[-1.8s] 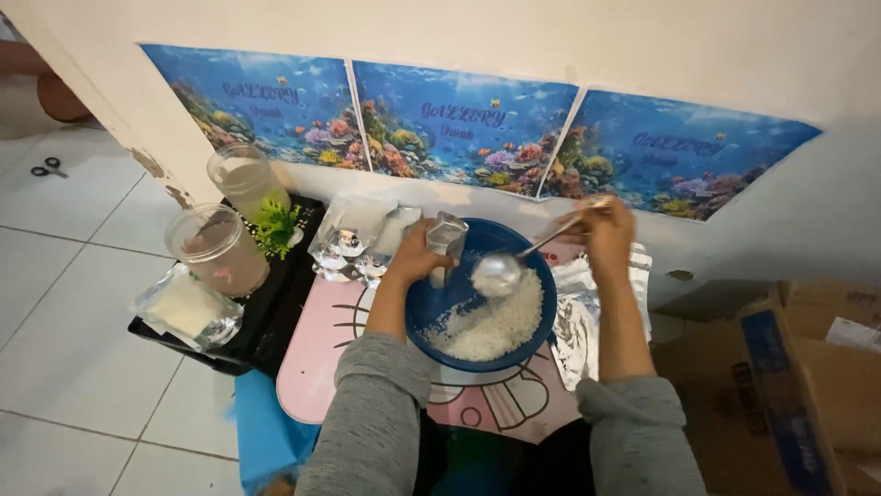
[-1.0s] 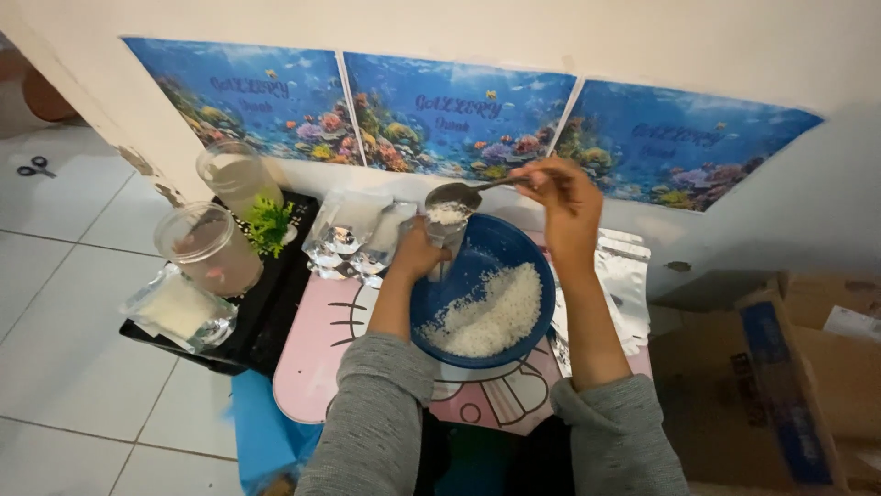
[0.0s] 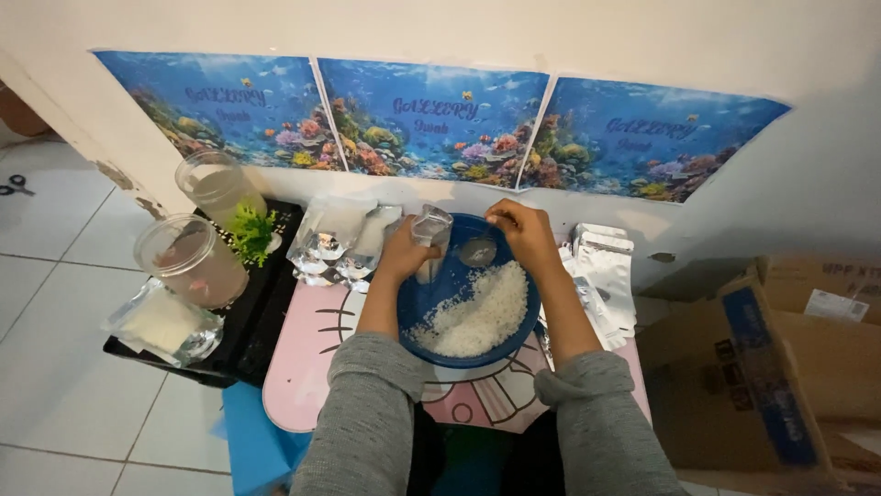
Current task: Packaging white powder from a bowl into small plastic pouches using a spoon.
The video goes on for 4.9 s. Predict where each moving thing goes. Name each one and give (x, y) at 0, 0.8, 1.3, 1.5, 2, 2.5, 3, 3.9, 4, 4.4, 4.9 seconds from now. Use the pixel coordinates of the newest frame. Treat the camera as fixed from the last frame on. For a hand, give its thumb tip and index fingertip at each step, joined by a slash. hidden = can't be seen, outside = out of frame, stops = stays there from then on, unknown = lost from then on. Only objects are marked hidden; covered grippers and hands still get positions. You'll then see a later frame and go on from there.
metal spoon: (486, 238) (473, 257) (523, 216) (509, 190) (454, 206) (532, 183) (487, 247) (476, 268) (495, 265) (516, 200) (506, 185)
left hand: (443, 251)/(429, 223) (440, 259)/(420, 221) (456, 249)/(424, 219) (453, 246)/(425, 218) (444, 238)/(419, 211) (449, 227)/(425, 206) (440, 253)/(431, 226) (449, 247)/(432, 224) (447, 245)/(432, 223) (458, 246)/(448, 221) (462, 248)/(445, 225)
right hand: (490, 215)/(487, 214) (483, 219)/(480, 216) (593, 189)/(594, 187) (578, 170)/(583, 166) (471, 201)/(458, 199) (585, 171)/(577, 170) (504, 213)/(499, 215) (508, 220)/(504, 220) (535, 217)/(531, 215) (592, 178)/(587, 176) (581, 163)/(573, 162)

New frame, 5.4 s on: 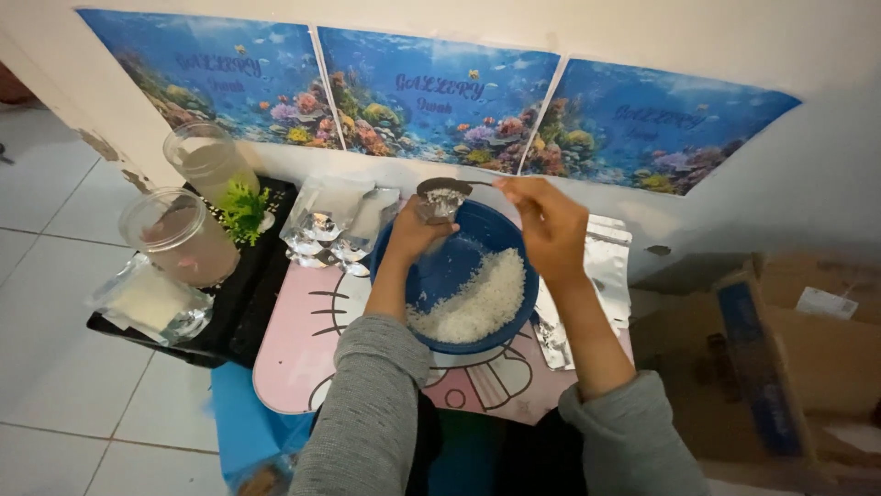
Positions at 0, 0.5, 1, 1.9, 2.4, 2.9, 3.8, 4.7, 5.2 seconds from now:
metal spoon: (472, 183) (525, 180) (477, 242) (443, 272) (505, 253) (511, 173) (481, 169) (500, 240) hidden
clear-front silver pouch with white powder: (436, 220) (433, 220) (431, 206) (432, 223) (430, 224) (439, 227) (438, 219) (440, 235) (469, 191)
left hand: (468, 225)/(428, 198) (438, 223)/(437, 206) (442, 205)/(430, 180) (454, 237)/(440, 209) (446, 243)/(439, 212) (451, 243)/(445, 214) (455, 227)/(428, 200) (452, 250)/(436, 210) (465, 156)/(457, 157)
right hand: (509, 186)/(498, 187) (571, 168)/(564, 168) (510, 211)/(503, 209) (474, 224)/(468, 225) (553, 202)/(551, 201) (585, 148)/(580, 147) (520, 166)/(505, 164) (526, 219)/(527, 209) (452, 213)/(472, 202)

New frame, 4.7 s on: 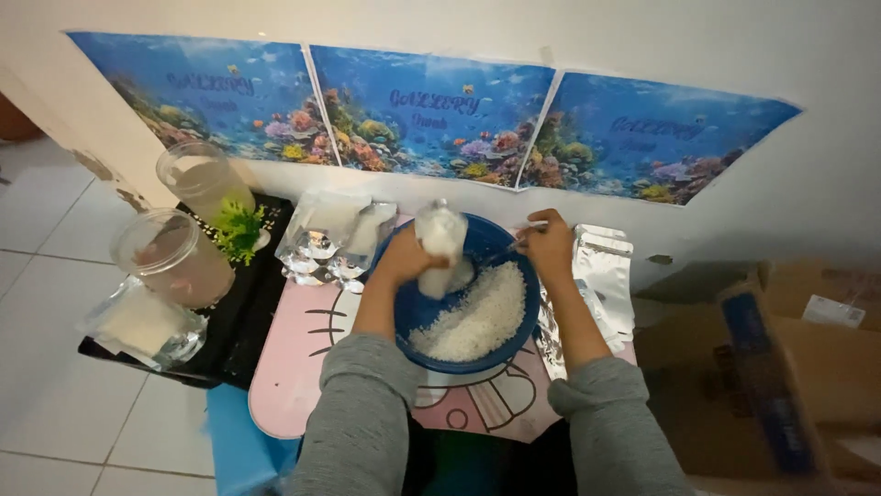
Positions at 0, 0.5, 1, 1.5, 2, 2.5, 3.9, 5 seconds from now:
clear-front silver pouch with white powder: (440, 248) (469, 204) (472, 197) (476, 196) (472, 195) (487, 213) (509, 239) (493, 243)
left hand: (452, 263)/(436, 223) (464, 170)/(456, 170) (473, 182)/(452, 189) (492, 192)/(475, 185) (476, 181)/(471, 183) (504, 195)/(486, 192) (514, 189)/(510, 192) (486, 187)/(475, 216)
right hand: (527, 230)/(527, 220) (453, 227)/(472, 215) (438, 260)/(471, 199) (458, 269)/(483, 202) (458, 266)/(481, 213) (498, 197)/(488, 212) (529, 184)/(532, 196) (521, 196)/(523, 210)

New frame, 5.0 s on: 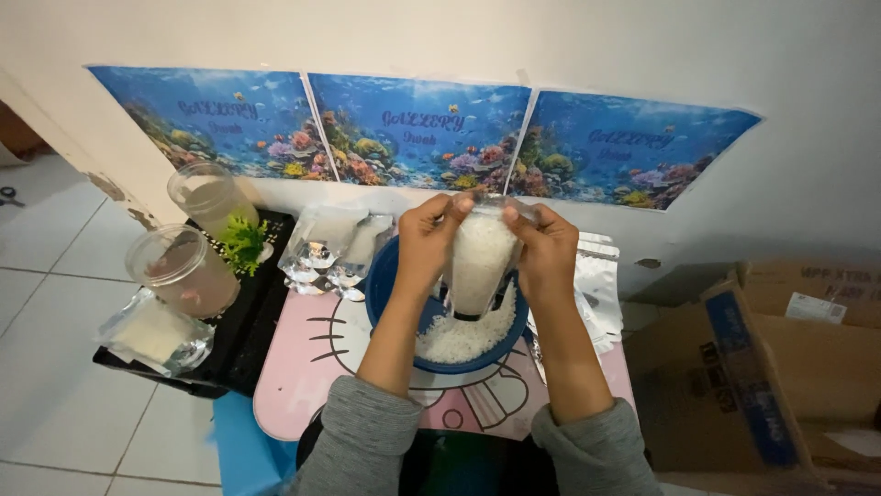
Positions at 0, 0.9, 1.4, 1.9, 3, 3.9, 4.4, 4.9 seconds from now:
clear-front silver pouch with white powder: (480, 252) (443, 261) (471, 258) (448, 263) (489, 264) (349, 291) (246, 350) (264, 338)
left hand: (471, 200)/(462, 227) (491, 209)/(477, 218) (465, 195)/(460, 222) (491, 217)/(481, 211) (493, 225)/(489, 250) (366, 221)/(343, 240) (306, 307)/(293, 314) (312, 305)/(301, 302)
right hand: (506, 208)/(508, 220) (498, 211)/(501, 216) (519, 204)/(513, 211) (492, 218)/(499, 214) (545, 211)/(535, 207) (349, 276)/(372, 258) (291, 342)/(340, 332) (311, 338)/(337, 322)

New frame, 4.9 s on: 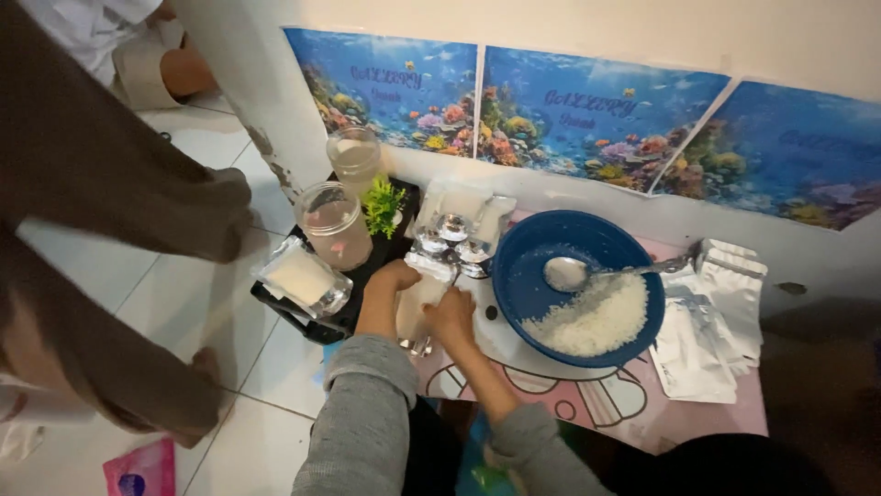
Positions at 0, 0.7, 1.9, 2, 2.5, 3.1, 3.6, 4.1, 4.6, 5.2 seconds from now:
empty clear-front silver pouch: hidden (653, 312) (615, 224) (606, 222) (575, 211) (590, 225) (602, 235) (595, 242) (590, 232) (592, 216)
left hand: (421, 275)/(408, 271) (577, 262)/(566, 265) (654, 232)/(631, 195) (648, 228)/(627, 197) (578, 179)/(550, 186) (526, 163)/(557, 159) (543, 169)/(583, 170) (550, 169)/(596, 178) (556, 156)/(603, 161) (582, 161)/(582, 165)
right hand: (427, 306)/(449, 295) (664, 295)/(673, 293) (586, 270)/(640, 217) (569, 270)/(618, 217) (570, 250)/(594, 215) (696, 228)/(607, 212) (646, 221)/(595, 229) (594, 234)/(588, 241) (591, 249)/(593, 252) (569, 276)/(589, 240)

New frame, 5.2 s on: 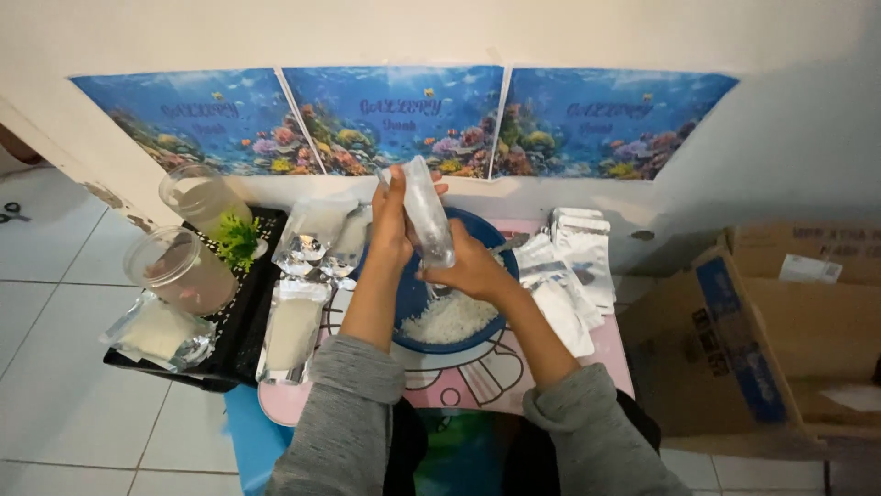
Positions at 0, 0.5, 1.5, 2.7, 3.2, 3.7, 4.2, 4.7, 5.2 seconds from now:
metal spoon: (498, 248) (498, 248) (498, 248) (498, 248) (433, 250) (457, 230) (447, 249) (479, 248) (523, 195)
empty clear-front silver pouch: (425, 214) (421, 217) (417, 188) (404, 208) (407, 228) (408, 224) (415, 228) (418, 237) (430, 239)
left hand: (391, 166)/(412, 166) (387, 166)/(394, 160) (456, 191)/(404, 178) (413, 180)/(392, 165) (438, 237)/(415, 194) (431, 227)/(413, 195) (436, 237)/(416, 200) (441, 239)/(415, 210) (447, 251)/(426, 217)
right hand: (415, 276)/(434, 236) (432, 240)/(447, 241) (434, 240)/(455, 209) (443, 256)/(468, 211) (460, 210)/(463, 210) (469, 211)/(465, 215) (457, 222)/(453, 226) (518, 199)/(510, 200) (597, 163)/(578, 177)

